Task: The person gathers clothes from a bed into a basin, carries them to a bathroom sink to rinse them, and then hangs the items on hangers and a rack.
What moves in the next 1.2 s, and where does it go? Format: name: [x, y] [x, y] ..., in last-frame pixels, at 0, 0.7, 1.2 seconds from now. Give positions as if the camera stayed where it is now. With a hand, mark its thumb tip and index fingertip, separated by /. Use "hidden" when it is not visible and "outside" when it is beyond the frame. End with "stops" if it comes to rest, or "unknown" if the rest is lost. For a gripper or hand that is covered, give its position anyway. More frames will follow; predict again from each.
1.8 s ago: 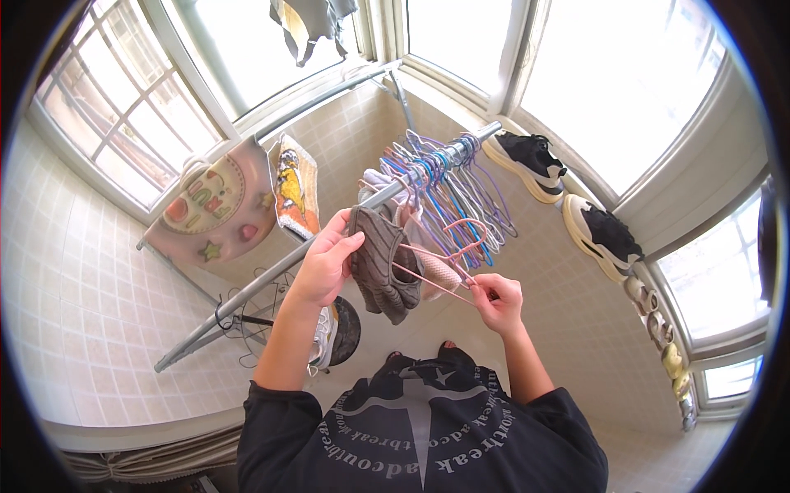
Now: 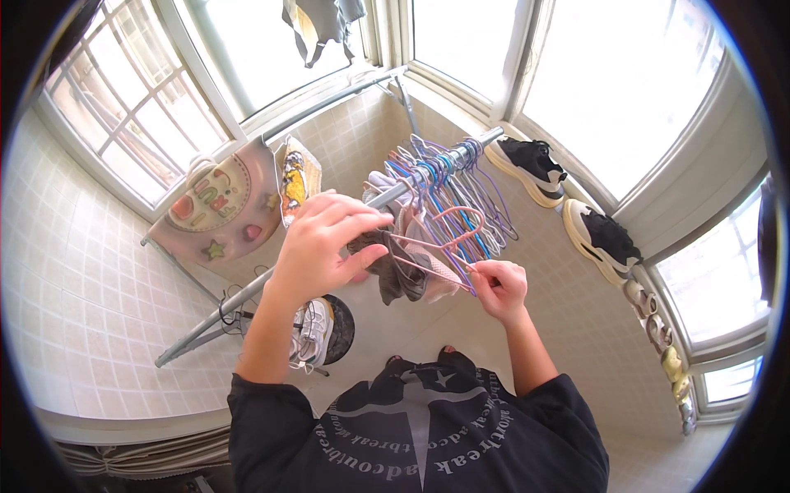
pink wire hanger: [433, 256] [428, 237] [415, 234]
gray-brown underwear: [393, 266] [376, 284] [377, 267]
left hand: [381, 236]/[380, 223] [371, 223]/[369, 218] [356, 223]/[353, 220]
right hand: [474, 270]/[473, 267] [459, 261]/[453, 256] [413, 256]/[402, 253]

